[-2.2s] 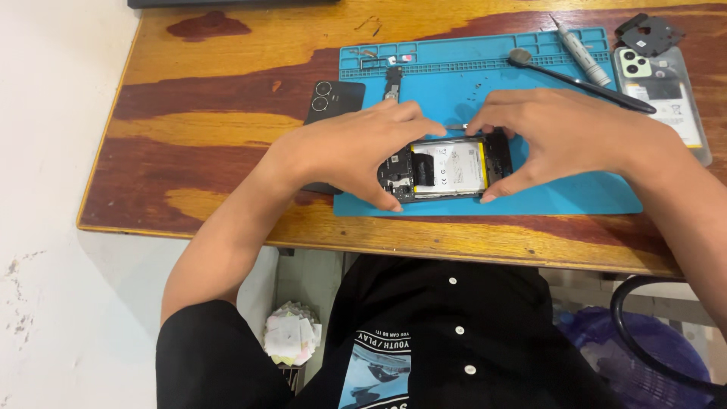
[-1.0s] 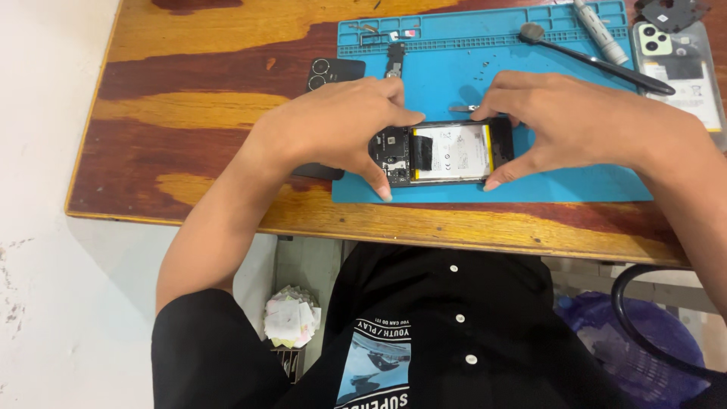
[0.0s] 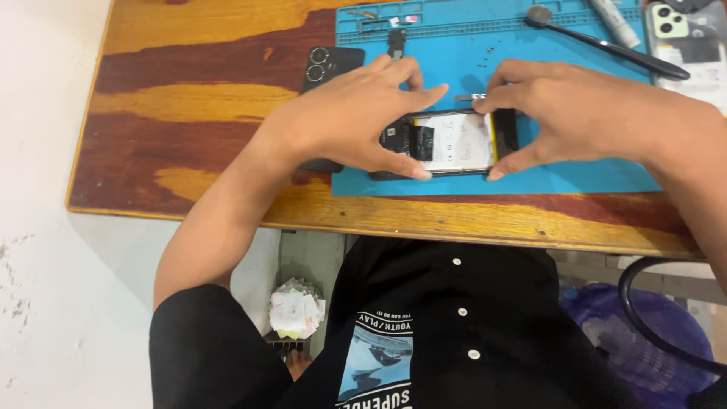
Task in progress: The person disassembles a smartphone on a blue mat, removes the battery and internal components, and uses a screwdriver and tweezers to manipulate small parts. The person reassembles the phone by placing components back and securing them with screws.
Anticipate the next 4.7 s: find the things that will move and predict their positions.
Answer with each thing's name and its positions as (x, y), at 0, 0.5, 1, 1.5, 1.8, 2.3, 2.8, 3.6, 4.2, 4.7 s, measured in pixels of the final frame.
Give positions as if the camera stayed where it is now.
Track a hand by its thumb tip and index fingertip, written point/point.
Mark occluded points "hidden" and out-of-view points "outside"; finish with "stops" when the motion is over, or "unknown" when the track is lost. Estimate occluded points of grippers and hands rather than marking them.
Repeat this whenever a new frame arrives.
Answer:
opened black smartphone with exposed battery: (443, 143) (433, 144) (420, 106) (415, 86) (423, 97) (429, 107) (433, 108) (443, 122) (436, 149) (439, 143)
left hand: (410, 185)/(437, 94) (427, 187)/(431, 102) (431, 148)/(404, 87) (440, 115)/(431, 75) (446, 137)/(419, 84) (450, 147)/(424, 65) (453, 153)/(431, 68) (450, 162)/(433, 92) (406, 171)/(407, 147) (401, 159)/(402, 136)
right hand: (496, 181)/(482, 108) (484, 184)/(487, 102) (475, 122)/(484, 78) (486, 44)/(482, 95) (484, 43)/(485, 88) (479, 45)/(473, 92) (478, 45)/(469, 95) (470, 104)/(461, 97) (465, 163)/(470, 141) (471, 153)/(493, 144)

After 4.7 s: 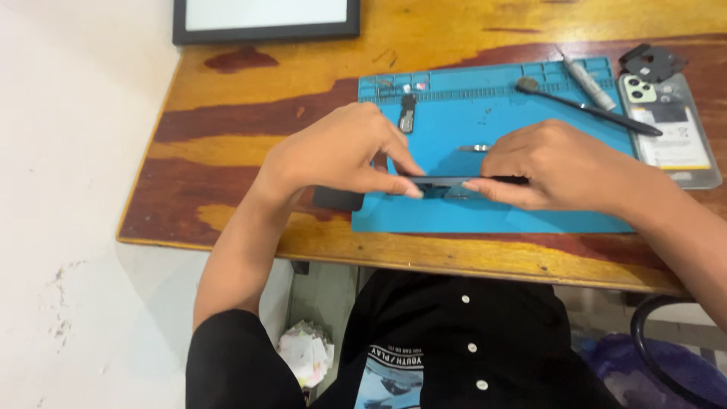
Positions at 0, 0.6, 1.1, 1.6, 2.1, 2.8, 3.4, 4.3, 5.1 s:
opened black smartphone with exposed battery: (445, 184) (447, 184) (440, 186) (454, 162) (462, 151) (474, 114) (479, 98) (465, 72) (461, 112)
left hand: (411, 197)/(413, 178) (397, 191)/(397, 174) (423, 191)/(413, 182) (433, 158)/(438, 129) (428, 186)/(453, 130) (444, 129)/(460, 101) (426, 107)/(430, 85) (389, 62)/(391, 42) (423, 106)/(428, 101)
right hand: (475, 194)/(495, 186) (480, 192)/(499, 185) (450, 192)/(475, 184) (475, 202)/(467, 126) (485, 193)/(464, 116) (496, 120)/(491, 101) (512, 104)/(507, 85) (525, 87)/(521, 62) (487, 129)/(512, 130)

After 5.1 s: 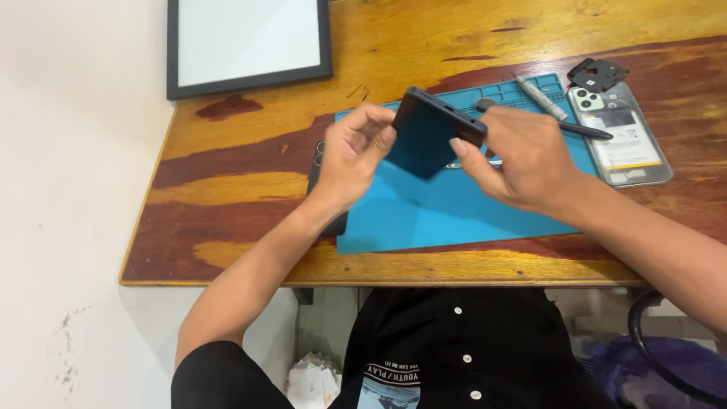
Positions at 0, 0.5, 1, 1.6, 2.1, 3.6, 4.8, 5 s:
opened black smartphone with exposed battery: (429, 133) (422, 167) (393, 150) (388, 163) (388, 155) (391, 154) (424, 185) (429, 197)
left hand: (395, 131)/(399, 125) (404, 164)/(406, 138) (369, 132)/(363, 106) (390, 166)/(397, 160) (389, 157)/(389, 149) (401, 160)/(406, 158) (415, 197)/(411, 182) (416, 220)/(412, 203)
right hand: (453, 146)/(475, 144) (429, 177)/(460, 173) (417, 189)/(449, 186) (401, 197)/(427, 190) (406, 189)/(433, 184) (415, 183)/(442, 181) (454, 209)/(462, 196) (458, 226)/(482, 211)

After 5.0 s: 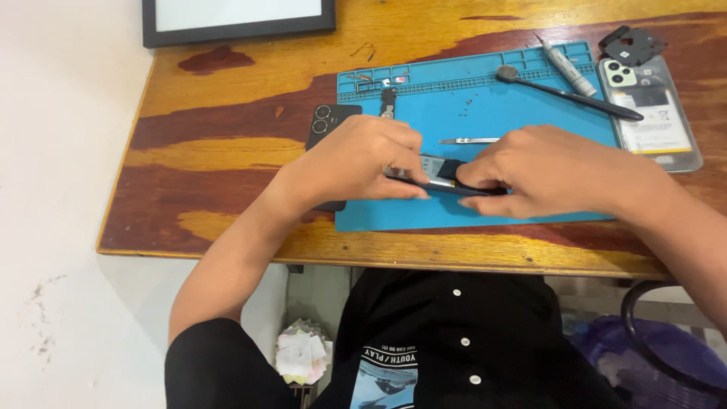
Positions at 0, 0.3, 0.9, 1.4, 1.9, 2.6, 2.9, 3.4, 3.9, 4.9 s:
silver precision screwdriver: hidden hidden hidden hidden hidden (555, 60) (560, 65) (546, 47) (527, 47) (523, 86)
left hand: (421, 200)/(417, 182) (428, 214)/(440, 149) (413, 221)/(431, 153) (405, 214)/(422, 149) (430, 248)/(457, 166) (373, 108)/(371, 104) (390, 121)/(392, 91) (426, 124)/(422, 113) (460, 123)/(456, 117) (447, 67)/(448, 84)
right hand: (465, 209)/(491, 194) (475, 223)/(500, 201) (506, 218)/(508, 154) (503, 218)/(503, 162) (495, 231)/(495, 180) (560, 77)/(567, 61) (563, 69)/(571, 57) (552, 54)/(567, 45) (534, 39)/(537, 41) (500, 92)/(508, 84)

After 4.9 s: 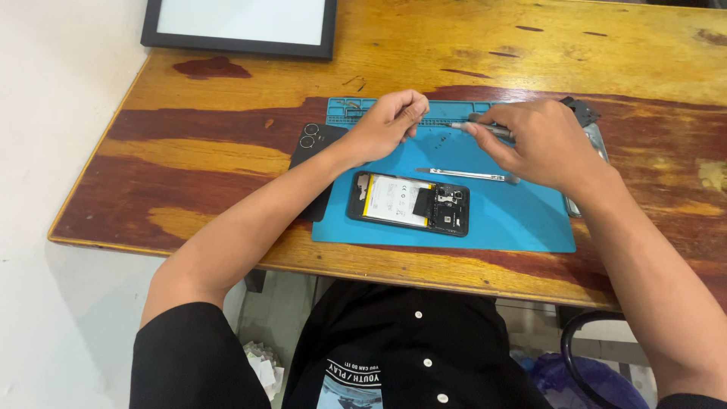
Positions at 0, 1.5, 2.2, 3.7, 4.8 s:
silver precision screwdriver: (488, 130) (504, 94) (464, 132) (464, 140) (466, 144)
left hand: (425, 105)/(424, 120) (447, 129)/(446, 139) (440, 182)/(447, 184) (420, 163)/(446, 163) (429, 153)/(447, 156)
right hand: (469, 132)/(476, 127) (482, 109)/(532, 65) (454, 152)/(476, 101) (462, 163)/(485, 133) (464, 161)/(476, 131)

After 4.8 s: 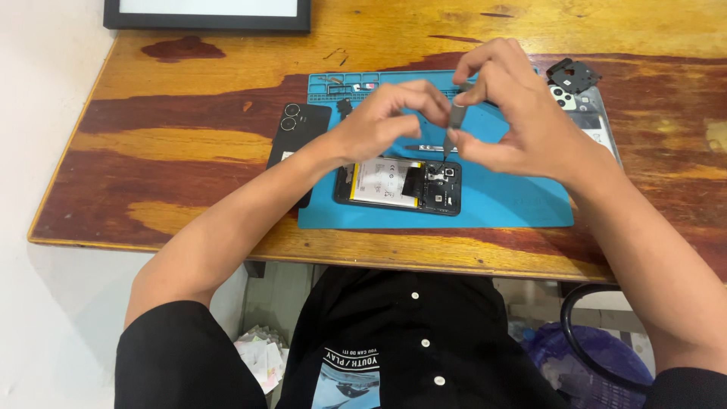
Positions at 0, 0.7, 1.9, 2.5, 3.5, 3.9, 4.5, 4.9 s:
silver precision screwdriver: (456, 118) (448, 123) (445, 122) (456, 88) (469, 77) (466, 79) (471, 74) (438, 111)
left hand: (418, 130)/(438, 132) (396, 105)/(406, 110) (430, 121)/(421, 117) (419, 97)/(412, 111) (412, 90)/(411, 114) (413, 89)/(413, 116) (417, 104)/(421, 118) (405, 161)/(416, 160)
right hand: (455, 136)/(466, 104) (442, 131)/(460, 102) (436, 142)/(452, 100) (450, 98)/(478, 61) (453, 91)/(501, 66) (451, 92)/(497, 65) (460, 82)/(502, 51) (432, 124)/(451, 89)

